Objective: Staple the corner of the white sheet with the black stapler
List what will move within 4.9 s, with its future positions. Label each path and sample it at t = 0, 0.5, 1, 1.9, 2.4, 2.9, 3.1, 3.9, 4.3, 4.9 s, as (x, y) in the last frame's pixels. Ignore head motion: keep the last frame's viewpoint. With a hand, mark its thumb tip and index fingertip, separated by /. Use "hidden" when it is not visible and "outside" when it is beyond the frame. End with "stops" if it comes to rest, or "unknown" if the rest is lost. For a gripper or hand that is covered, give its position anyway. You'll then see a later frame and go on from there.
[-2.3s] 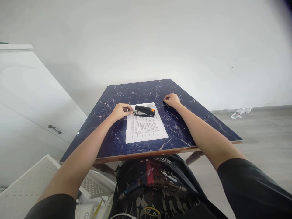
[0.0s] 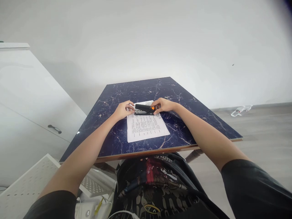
black stapler with orange button: (145, 109) (145, 109) (144, 109) (162, 106) (154, 108) (151, 108) (150, 108) (148, 110) (156, 107) (151, 109)
white printed paper sheets: (146, 122) (147, 122) (143, 119) (137, 114) (137, 113) (137, 113) (137, 113) (136, 113) (138, 115) (142, 117)
right hand: (155, 114)/(150, 111) (155, 114)/(152, 112) (142, 112)/(138, 106) (155, 106)/(160, 107) (147, 102)/(153, 109) (147, 102)/(151, 109) (146, 102)/(150, 109) (143, 107)/(148, 111) (150, 100)/(156, 107) (144, 106)/(149, 107)

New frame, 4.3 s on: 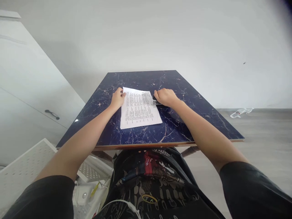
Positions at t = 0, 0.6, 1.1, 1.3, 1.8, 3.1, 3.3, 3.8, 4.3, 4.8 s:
black stapler with orange button: (159, 100) (153, 102) (148, 106) (153, 108) (177, 111) (124, 110) (136, 111) (152, 110) (150, 102) (147, 100)
white printed paper sheets: (139, 108) (143, 110) (142, 111) (147, 112) (168, 114) (118, 115) (130, 115) (146, 115) stops
left hand: (125, 94)/(124, 93) (129, 100)/(126, 97) stops
right hand: (153, 92)/(159, 100) (147, 98)/(151, 100) (146, 107)/(141, 99) (154, 114)/(147, 101) (174, 105)/(169, 99) (120, 108)/(114, 103) (130, 108)/(124, 103) (146, 97)/(144, 98) (150, 100)/(147, 94) (145, 97)/(139, 94)

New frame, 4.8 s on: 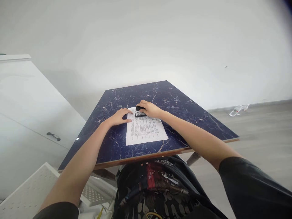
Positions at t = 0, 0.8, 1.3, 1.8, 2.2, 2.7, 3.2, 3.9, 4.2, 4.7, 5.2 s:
black stapler with orange button: (143, 111) (144, 112) (143, 112) (139, 107) (138, 108) (144, 108) (143, 114) stops
left hand: (132, 120)/(133, 115) (132, 121)/(133, 115) (131, 122)/(132, 113) (129, 108)/(130, 106) (130, 109)/(131, 110) (127, 106)/(127, 105) (133, 109)/(131, 106) (114, 108)/(115, 109) (119, 110)/(121, 106) (119, 111)/(121, 108) (122, 110)/(122, 109)
right hand: (140, 110)/(135, 108) (149, 111)/(145, 110) (144, 114)/(142, 110) (145, 106)/(136, 107) (142, 111)/(135, 111) (147, 112)/(143, 107) (139, 111)/(134, 105) (165, 101)/(164, 101) (166, 101)/(165, 100) stops

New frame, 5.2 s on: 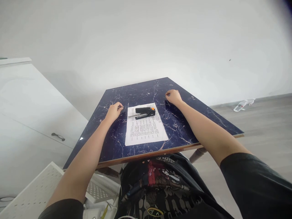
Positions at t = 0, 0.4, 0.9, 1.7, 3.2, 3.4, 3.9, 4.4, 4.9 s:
black stapler with orange button: (145, 113) (145, 112) (145, 112) (145, 113) (144, 113) (144, 112) (143, 113) (149, 111) (159, 104)
white printed paper sheets: (145, 125) (145, 125) (145, 125) (145, 125) (145, 125) (145, 126) (145, 123) (144, 122) (137, 117)
left hand: (122, 109)/(123, 108) (133, 114)/(131, 112) (135, 117)/(133, 117) (135, 118)/(134, 117) (132, 112)/(131, 109) (128, 112)/(125, 112) (129, 111)/(129, 112) (128, 110)/(129, 110) (122, 105)/(122, 104)
right hand: (168, 96)/(165, 96) (168, 97)/(165, 97) (168, 98)/(165, 97) (168, 98)/(165, 98) (140, 115)/(137, 110) (142, 115)/(136, 108) (141, 115)/(134, 108) (147, 113)/(140, 107) (156, 106)/(149, 101)

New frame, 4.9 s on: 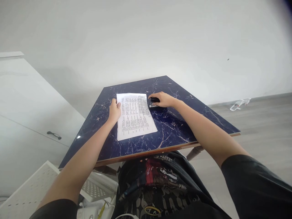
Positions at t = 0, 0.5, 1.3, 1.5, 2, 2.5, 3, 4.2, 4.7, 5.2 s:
black stapler with orange button: (157, 102) (154, 106) (150, 107) (149, 107) (147, 108) (147, 109) (146, 109) (156, 104) (133, 116) (144, 115)
white printed paper sheets: (135, 116) (133, 114) (134, 112) (135, 113) (134, 113) (134, 113) (134, 113) (134, 118) (134, 119) (141, 118)
left hand: (119, 104)/(120, 103) (117, 102)/(118, 100) (118, 101)/(118, 99) (120, 101)/(119, 100) (120, 102)/(119, 101) (121, 101)/(119, 101) (121, 102)/(119, 101) (122, 110)/(119, 105) (119, 108)/(117, 105) (118, 108)/(117, 106)
right hand: (154, 105)/(148, 99) (151, 109)/(145, 105) (143, 102)/(145, 108) (142, 101)/(146, 108) (142, 103)/(147, 109) (141, 103)/(147, 109) (141, 106)/(147, 111) (150, 107)/(153, 104) (126, 111)/(130, 111) (148, 118)/(140, 109)

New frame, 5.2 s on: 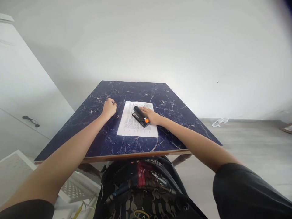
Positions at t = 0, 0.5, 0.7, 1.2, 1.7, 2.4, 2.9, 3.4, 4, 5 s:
black stapler with orange button: (141, 116) (169, 119) (166, 119) (127, 118) (110, 119) (122, 119) (138, 117) (137, 115) (135, 110) (134, 108)
white printed paper sheets: (138, 119) (165, 122) (163, 121) (124, 122) (107, 124) (119, 123) (136, 121) stops
left hand: (115, 104)/(115, 103) (115, 105)/(115, 103) (113, 104)/(115, 105) (90, 98)/(93, 97) (89, 99)/(90, 98) (95, 97)/(98, 97) (127, 113)/(130, 110) (127, 114)/(130, 111) (127, 115)/(128, 111) (127, 112)/(126, 105)
right hand: (144, 120)/(137, 110) (166, 112)/(161, 109) (159, 106)/(158, 102) (120, 106)/(124, 100) (107, 105)/(106, 99) (118, 113)/(112, 110) (135, 108)/(132, 106) (137, 117)/(136, 113) (141, 104)/(139, 105) (137, 112)/(136, 107)

